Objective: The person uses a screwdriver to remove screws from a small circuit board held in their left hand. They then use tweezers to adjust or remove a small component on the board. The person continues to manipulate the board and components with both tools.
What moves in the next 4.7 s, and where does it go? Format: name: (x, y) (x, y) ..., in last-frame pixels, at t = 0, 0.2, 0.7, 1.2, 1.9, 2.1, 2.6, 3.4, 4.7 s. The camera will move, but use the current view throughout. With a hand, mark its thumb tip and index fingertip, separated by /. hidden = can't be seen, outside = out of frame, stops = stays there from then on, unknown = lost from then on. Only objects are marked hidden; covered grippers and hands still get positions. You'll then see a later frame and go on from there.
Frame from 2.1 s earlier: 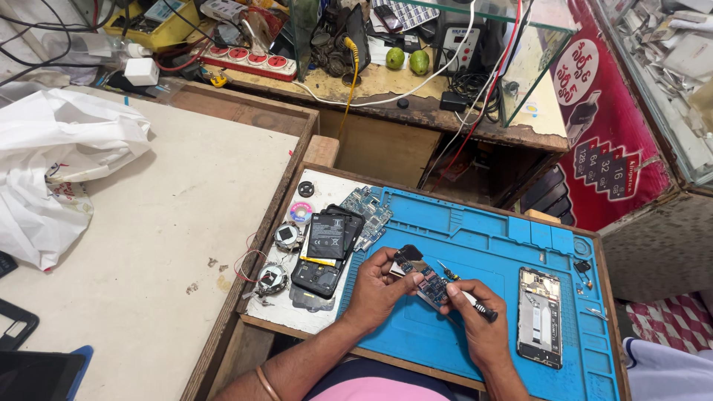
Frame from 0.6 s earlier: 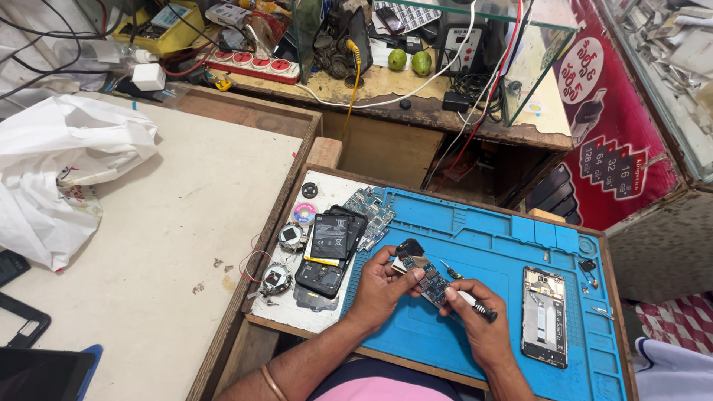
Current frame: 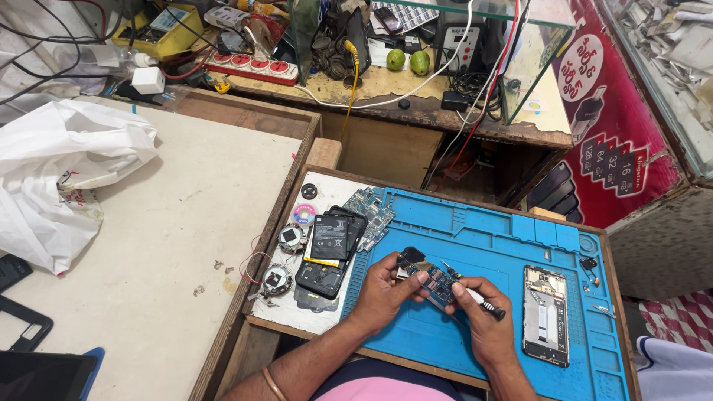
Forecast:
small blue circuit board with black end: (427, 277) (429, 279) (431, 281) (431, 291) (426, 277) (421, 266) (417, 258) (418, 265) (426, 263)
black and white screwdriver: (479, 300) (482, 297) (486, 293) (486, 293) (476, 305) (470, 300) (458, 293) (442, 292) (454, 282)
silver metal tweezers: hidden hidden (442, 307) (447, 311) hidden hidden hidden hidden (413, 267)
left hand: (423, 275)/(426, 266) (427, 280)/(426, 272) (432, 287)/(423, 285) (440, 303)/(427, 295) (422, 272)/(423, 268) (418, 264)/(419, 259) (414, 254)/(417, 252) (419, 262)/(421, 263) (400, 251)/(425, 259)
right hand: (457, 289)/(452, 287) (459, 287)/(455, 284) (458, 287)/(471, 280) (460, 289)/(471, 279) (452, 297)/(462, 292) (446, 294)/(456, 288) (435, 294)/(445, 283) (427, 293)/(428, 280) (432, 294)/(444, 264)

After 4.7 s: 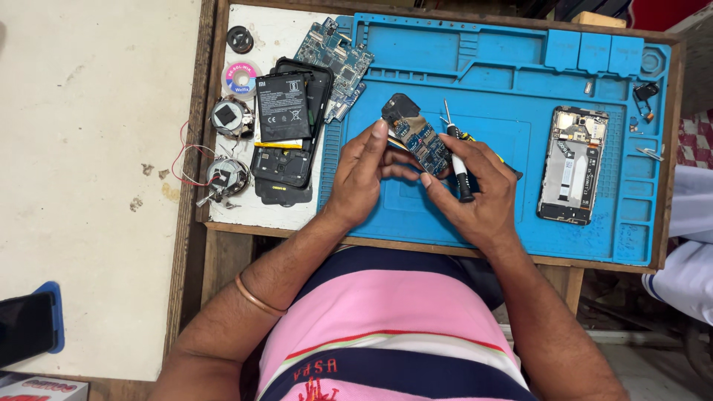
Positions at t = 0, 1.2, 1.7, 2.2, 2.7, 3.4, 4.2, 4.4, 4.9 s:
small blue circuit board with black end: (417, 136) (423, 159) (437, 155) (434, 155) (439, 164) (418, 168) (419, 172) (421, 170) (425, 177)
black and white screwdriver: (457, 159) (477, 159) (474, 165) (471, 168) (480, 166) (470, 156) (469, 151) (468, 150) (471, 157)
silver metal tweezers: (399, 145) (430, 173) (431, 162) (410, 198) stops
left hand: (378, 127)/(415, 125) (418, 158)/(418, 131) (420, 168)/(424, 156) (423, 168)/(424, 157) (429, 175)/(430, 156) (412, 147)/(413, 133) (416, 152)/(416, 123) (418, 154)/(419, 124) (425, 164)/(428, 133)
right hand: (425, 178)/(444, 135) (446, 164)/(457, 141) (448, 173)/(456, 156) (440, 179)/(452, 163) (455, 166)/(461, 155) (440, 164)/(449, 140) (450, 154)/(450, 132) (450, 153)/(448, 138) (452, 151)/(448, 151)

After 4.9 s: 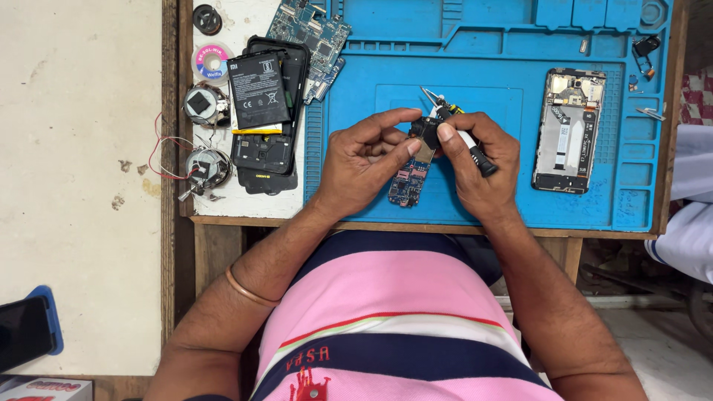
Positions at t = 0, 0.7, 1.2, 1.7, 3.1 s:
small blue circuit board with black end: (416, 162) (430, 154) (430, 158) (432, 152) (425, 174)
black and white screwdriver: (465, 137) (475, 132) (473, 132) (479, 134) (457, 164)
left hand: (414, 147)/(417, 112) (413, 146)/(418, 110) (418, 152)/(423, 110) (415, 148)/(417, 105) (411, 158)/(410, 128)
right hand: (444, 131)/(440, 130) (458, 120)/(454, 124) (455, 122)/(450, 123) (462, 125)/(452, 124) (434, 156)/(434, 148)

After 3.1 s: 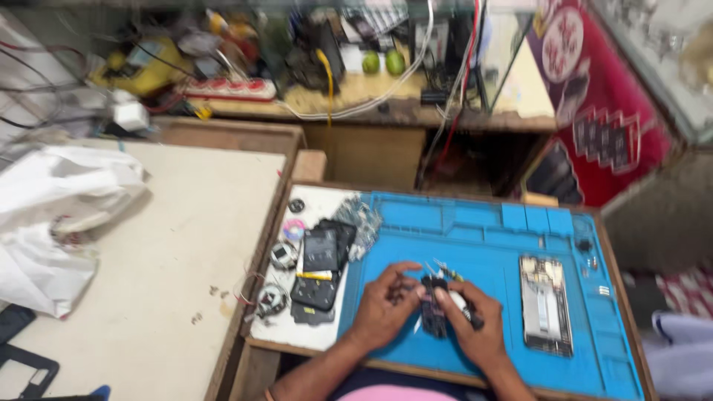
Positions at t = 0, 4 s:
small blue circuit board with black end: (433, 306) (454, 286)
black and white screwdriver: (459, 301) (483, 276)
right hand: (440, 293)/(440, 288) (467, 272)/(459, 267)

